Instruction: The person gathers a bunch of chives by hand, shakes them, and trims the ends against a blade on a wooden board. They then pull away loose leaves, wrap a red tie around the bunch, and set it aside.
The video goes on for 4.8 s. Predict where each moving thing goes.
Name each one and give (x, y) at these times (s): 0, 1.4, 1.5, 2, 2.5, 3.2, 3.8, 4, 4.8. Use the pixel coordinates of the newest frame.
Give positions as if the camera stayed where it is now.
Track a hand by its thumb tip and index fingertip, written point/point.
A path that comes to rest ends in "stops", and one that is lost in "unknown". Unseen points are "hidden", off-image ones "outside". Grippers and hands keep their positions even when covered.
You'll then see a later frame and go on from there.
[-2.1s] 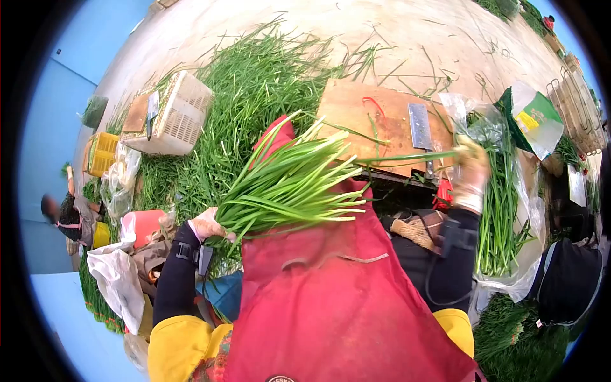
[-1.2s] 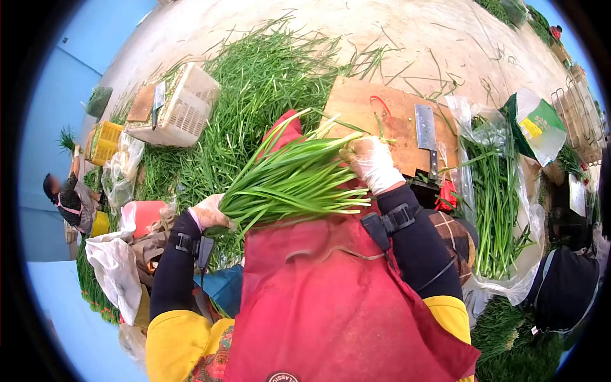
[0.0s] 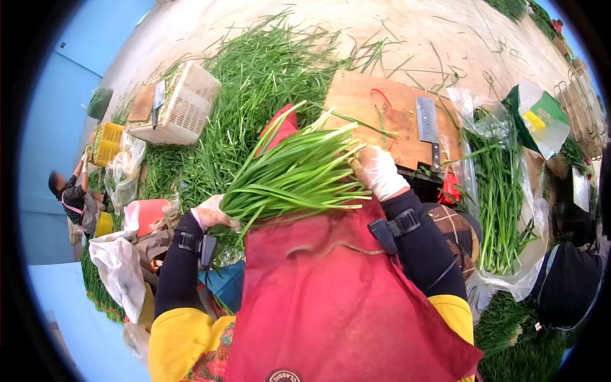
long chive stalk with several leaves: hidden hidden hidden hidden hidden hidden (479, 33) outside hidden
left hand: (238, 225)/(245, 207) (236, 222)/(243, 209) (234, 222)/(244, 208) (236, 223)/(242, 209) (238, 223)/(244, 204) (236, 215)/(244, 193) (239, 221)/(245, 197) stops
right hand: (353, 159)/(359, 160) (322, 152)/(321, 148) (328, 152)/(328, 147) (401, 129)/(396, 126) (354, 128)/(355, 120) (350, 135)/(335, 133) (512, 81)/(513, 74) (387, 35)/(391, 19) (417, 117)/(417, 116)

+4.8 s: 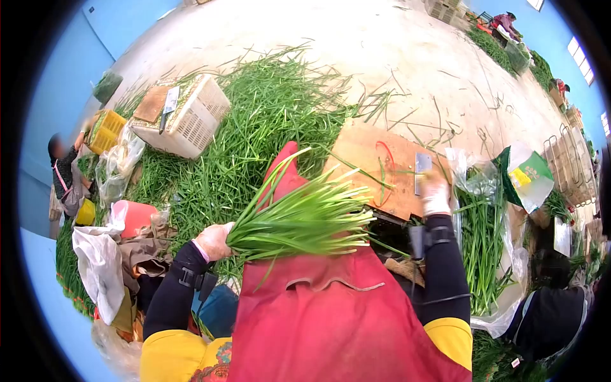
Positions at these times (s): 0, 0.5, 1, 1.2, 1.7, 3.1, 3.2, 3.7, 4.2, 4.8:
bunch of green chives: (291, 223) (291, 224) (279, 228) (290, 226) (291, 226) (296, 181) (313, 162) (323, 211) (313, 247) (305, 239)
left hand: (244, 247)/(247, 228) (244, 250)/(246, 231) (237, 251)/(242, 227) (239, 248)/(242, 228) (237, 242)/(240, 226) (250, 166)/(262, 147) (263, 137)/(279, 126) (240, 216)/(291, 186) (262, 312)/(272, 273) (301, 198)/(295, 185)
right hand: (417, 175)/(418, 173) (349, 135)/(354, 127) (310, 204)/(310, 203) (343, 169)/(340, 154) (335, 185)/(334, 174) (408, 214)/(392, 202) (413, 228)/(390, 218) (402, 235)/(365, 211) (377, 212)/(361, 206) (377, 197)/(366, 193)

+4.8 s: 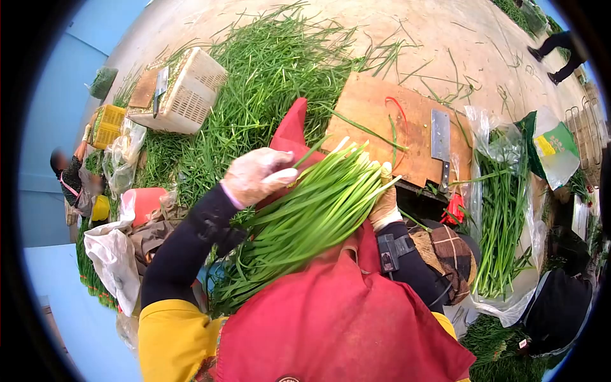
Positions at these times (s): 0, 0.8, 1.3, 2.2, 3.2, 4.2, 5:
bunch of green chives: (305, 215) (319, 210) (323, 212) (324, 219) (319, 229) (314, 219) (307, 233)
left hand: (291, 175)/(285, 158) (338, 144)/(333, 142) (380, 136)/(381, 136) (346, 193)/(353, 156) (357, 170)/(351, 164) (368, 151)/(369, 152) (348, 167)/(346, 137)
right hand: (386, 164)/(373, 159) (385, 163)/(366, 149) (383, 165)/(371, 153) (388, 171)/(369, 154) (382, 169)/(367, 146) (371, 172)/(360, 153) (371, 173)/(367, 140)

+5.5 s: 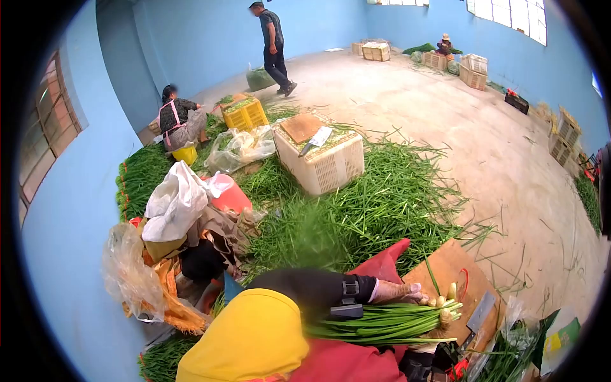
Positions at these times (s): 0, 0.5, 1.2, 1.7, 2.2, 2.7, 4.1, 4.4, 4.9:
bunch of green chives: (377, 323) (371, 319) (390, 317) (388, 318) (389, 323) (389, 322) (396, 324) (399, 325) (387, 328)
left hand: (419, 286)/(423, 302) (404, 241)/(411, 215) (392, 305)/(404, 318) (392, 303)/(394, 309) (393, 313)/(398, 322) (390, 310)/(399, 322) (384, 331)/(401, 325) (381, 329)/(397, 325) (392, 315)/(398, 327)
right hand: (443, 309)/(452, 287) (439, 310)/(448, 285) (448, 331)/(436, 310) (423, 324)/(425, 302) (451, 314)/(455, 297) (479, 290)/(473, 291) (432, 320)/(432, 316) (457, 306)/(445, 295) (429, 334)/(422, 316)

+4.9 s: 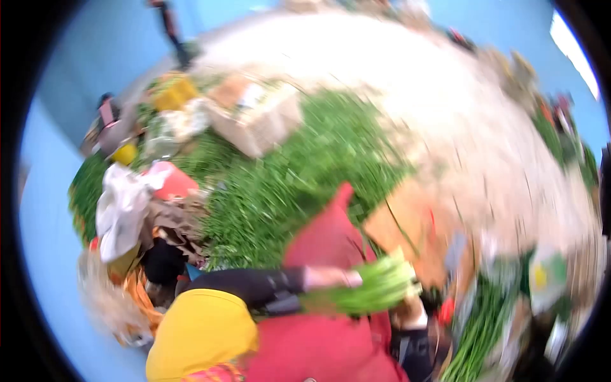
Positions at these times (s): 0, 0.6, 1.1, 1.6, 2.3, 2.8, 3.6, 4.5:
bunch of green chives: (358, 291) (338, 294) (344, 297) (355, 291) (429, 219) (380, 231) (350, 157) (319, 139)
single chive leaf: (406, 232) (406, 232) (406, 232) (406, 232) (406, 232) (406, 232) (406, 232) (412, 215)
left hand: (359, 278)/(370, 287) (352, 267)/(366, 275) (366, 281)/(371, 290) (315, 293)/(331, 283) (263, 220)/(262, 205) (402, 270)/(408, 159) (400, 189)/(376, 134) (307, 109)/(308, 87)
right hand: (405, 290)/(393, 270) (390, 260)/(384, 241) (382, 262)/(381, 251) (465, 259)/(460, 254) (547, 241)/(550, 223) (448, 209)/(482, 164) (381, 227)/(483, 145) (408, 231)/(408, 230)

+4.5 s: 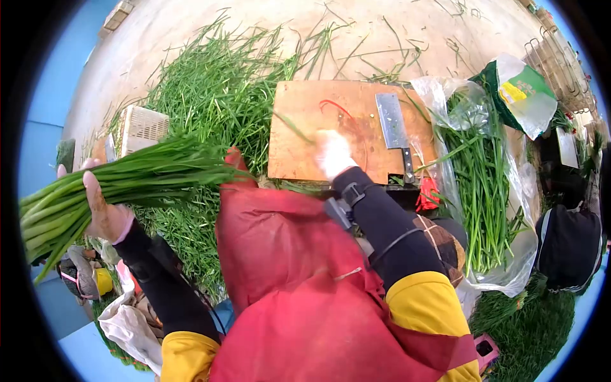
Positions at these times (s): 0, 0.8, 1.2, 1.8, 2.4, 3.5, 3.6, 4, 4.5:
bunch of green chives: (124, 183) (330, 89) (331, 123) (337, 123) (319, 120) (324, 123) (319, 124) (339, 125) (365, 142)
red tie strip: (342, 109) (364, 147) (358, 142) (373, 156) stops
left hand: (88, 186)/(74, 168) (329, 94)/(347, 72) (357, 149)/(359, 99) (355, 150)/(363, 99) (353, 151)/(358, 105) (358, 146)/(357, 104) (359, 147)/(361, 105) (355, 153)/(366, 103) (386, 171)/(398, 113)
right hand: (314, 144)/(314, 141) (363, 154)/(369, 142) (360, 154)/(366, 148) (432, 128)/(428, 120) (380, 112)/(380, 110) (408, 71)/(404, 64) (383, 81)/(367, 77) (436, 168)/(436, 142) (474, 253)/(502, 231)

